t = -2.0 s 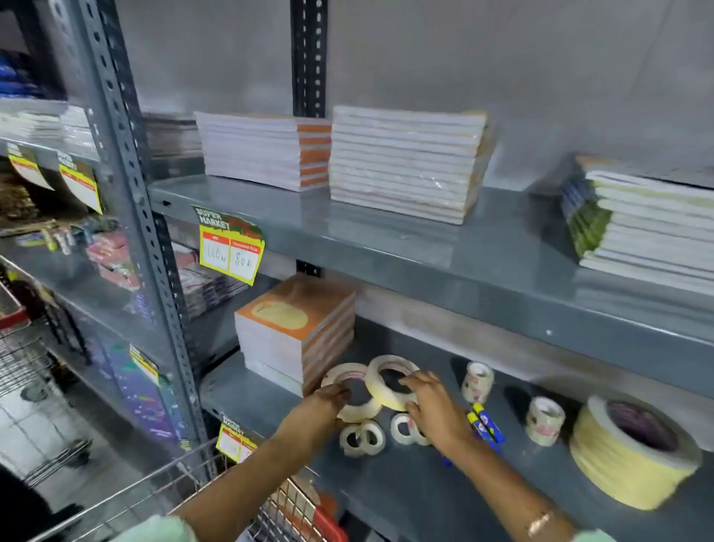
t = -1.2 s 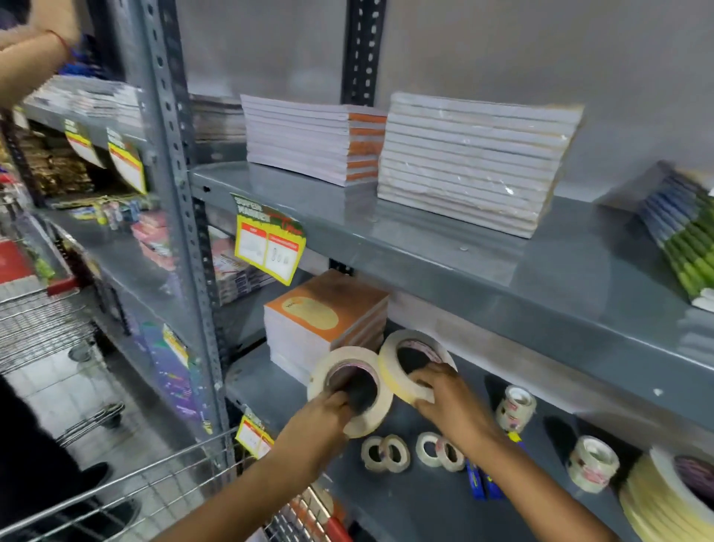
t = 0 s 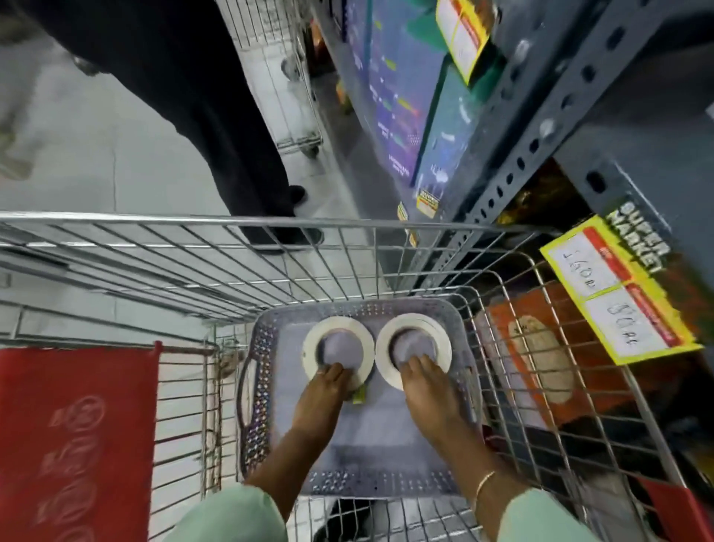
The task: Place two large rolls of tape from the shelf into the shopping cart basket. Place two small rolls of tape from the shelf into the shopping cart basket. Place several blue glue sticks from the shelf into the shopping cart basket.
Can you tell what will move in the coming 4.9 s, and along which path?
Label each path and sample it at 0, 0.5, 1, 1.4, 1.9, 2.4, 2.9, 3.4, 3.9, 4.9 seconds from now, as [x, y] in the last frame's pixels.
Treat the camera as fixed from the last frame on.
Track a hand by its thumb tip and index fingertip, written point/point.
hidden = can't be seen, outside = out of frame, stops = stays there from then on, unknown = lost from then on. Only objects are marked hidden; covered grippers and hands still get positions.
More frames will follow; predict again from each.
pair of small tape rolls: outside outside outside outside outside outside [388, 400] hidden hidden hidden
pair of small tape rolls: outside outside outside outside outside outside [464, 400] hidden hidden hidden
left hand: [339, 409]/[350, 386] [375, 379]/[369, 340] outside outside outside outside [374, 425]/[392, 377] [378, 456]/[385, 433] [394, 454]/[395, 415] unknown
right hand: [422, 430]/[415, 404] [431, 388]/[428, 364] unknown

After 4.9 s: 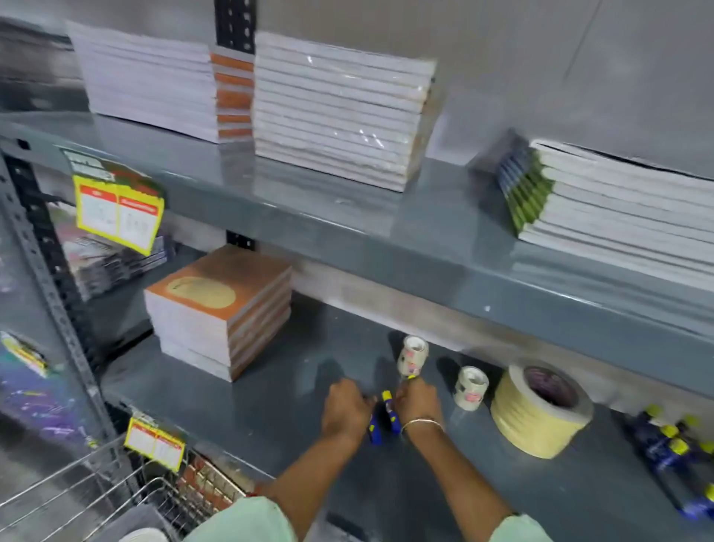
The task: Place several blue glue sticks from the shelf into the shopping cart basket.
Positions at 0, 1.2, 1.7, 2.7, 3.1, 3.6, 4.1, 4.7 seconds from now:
blue glue stick with yellow cap: [373, 429] outside outside hidden hidden hidden hidden hidden
blue glue stick with yellow cap: [392, 411] outside outside hidden hidden hidden hidden hidden
blue glue stick with yellow cap: hidden hidden hidden hidden hidden [417, 388] [354, 395] outside
blue glue stick with yellow cap: hidden hidden hidden hidden hidden hidden [384, 370] [70, 499]
left hand: [370, 399]/[362, 403] outside outside [66, 534]/outside [364, 379]/[357, 391] [410, 391]/[404, 388] [353, 382]/[347, 383] outside
right hand: [396, 394]/[402, 395] outside outside [114, 540]/[104, 538] [391, 379]/[387, 384] [433, 395]/[430, 397] [385, 388]/[386, 384] [71, 522]/[87, 510]

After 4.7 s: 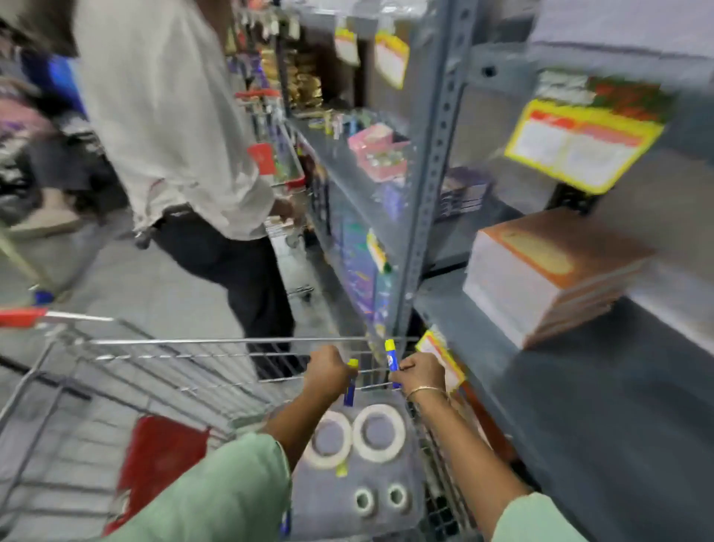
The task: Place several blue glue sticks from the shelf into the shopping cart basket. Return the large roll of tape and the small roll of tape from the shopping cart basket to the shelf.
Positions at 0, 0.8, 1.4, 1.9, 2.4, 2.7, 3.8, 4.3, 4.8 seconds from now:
large masking tape roll: [326, 439] [326, 439] [327, 431] [327, 439] [318, 412] [386, 370] outside outside outside
large masking tape roll: [378, 432] [378, 432] [379, 427] [379, 431] [386, 400] [487, 385] outside outside outside
blue glue stick with yellow cap: [350, 382] [296, 496] stops
blue glue stick with yellow cap: [393, 363] [306, 501] [301, 491] stops
left hand: [356, 374]/[344, 381] [293, 499]/[292, 503] [339, 458]/[334, 432] [328, 469]/[335, 471] [313, 497]/[318, 470] [402, 452]/[407, 431] outside outside outside
right hand: [387, 378]/[394, 376] [323, 499]/[323, 504] [376, 447]/[375, 435] [377, 464]/[380, 475] [385, 474]/[385, 456] [480, 471]/[479, 436] outside outside outside

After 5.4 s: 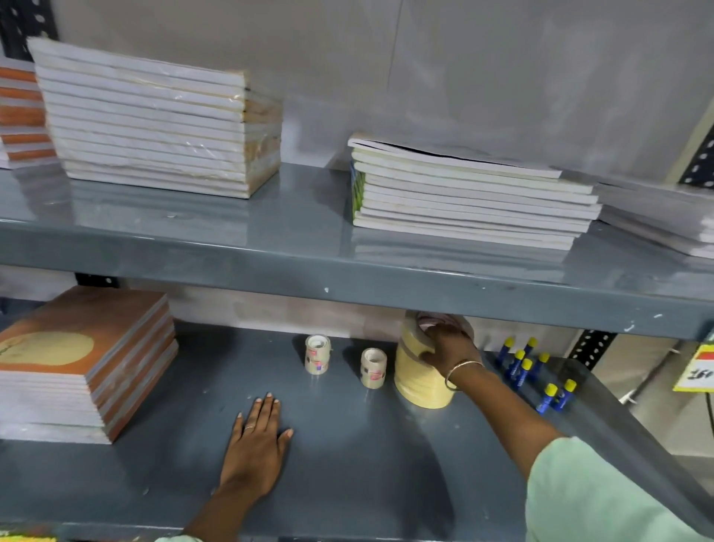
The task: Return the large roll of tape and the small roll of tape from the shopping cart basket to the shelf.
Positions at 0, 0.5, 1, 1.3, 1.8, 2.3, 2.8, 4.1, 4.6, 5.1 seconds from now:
pair of small tape rolls: outside outside outside outside outside outside [96, 510] [309, 434] stops
pair of small tape rolls: outside outside outside outside outside outside [216, 445] [327, 353] [318, 344] [309, 336]
left hand: [289, 426]/[273, 397] [290, 425]/[273, 393] outside/[23, 540] outside outside outside [92, 529]/[98, 475] [263, 411]/[255, 433] [262, 420]/[249, 384] [264, 419]/[250, 383]
right hand: [421, 351]/[423, 325] [413, 357]/[420, 324] [168, 408]/[158, 401] outside outside outside [216, 450]/[196, 433] [329, 355]/[323, 339] unknown

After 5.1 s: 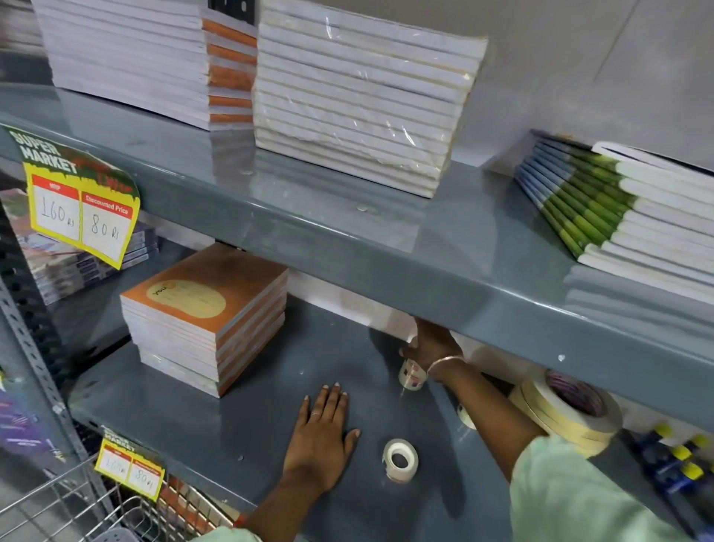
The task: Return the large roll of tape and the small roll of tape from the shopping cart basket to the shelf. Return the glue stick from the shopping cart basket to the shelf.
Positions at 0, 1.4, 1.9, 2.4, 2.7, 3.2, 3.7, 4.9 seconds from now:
pair of small tape rolls: [399, 459] [476, 391] [476, 390] hidden hidden hidden hidden hidden
blue glue stick with yellow cap: outside outside outside outside outside outside outside [542, 499]
blue glue stick with yellow cap: outside outside outside outside outside outside hidden [609, 508]
right hand: [404, 345]/[411, 322] [470, 400]/[472, 367] [470, 398]/[475, 365] [448, 369]/[460, 331] [294, 381]/[295, 351] outside outside [585, 503]/[598, 507]

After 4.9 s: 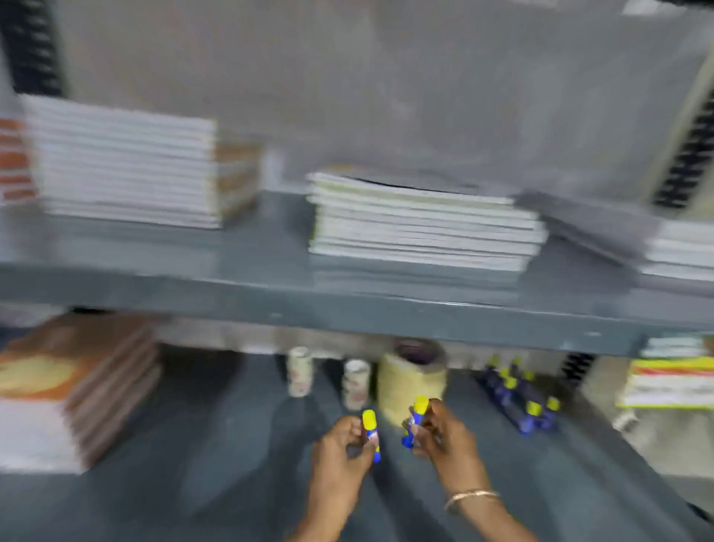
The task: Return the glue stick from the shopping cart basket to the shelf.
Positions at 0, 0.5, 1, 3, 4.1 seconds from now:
blue glue stick with yellow cap: [371, 435] [547, 445] [537, 453] hidden hidden
blue glue stick with yellow cap: hidden hidden hidden outside [41, 494]
blue glue stick with yellow cap: [415, 421] [588, 443] [582, 451] hidden hidden
left hand: [377, 441]/[380, 432] [540, 455]/[552, 454] [537, 452]/[532, 443] outside [81, 493]/[71, 489]
right hand: [411, 427]/[411, 425] [584, 451]/[585, 447] [573, 458]/[576, 459] outside [142, 464]/[127, 460]

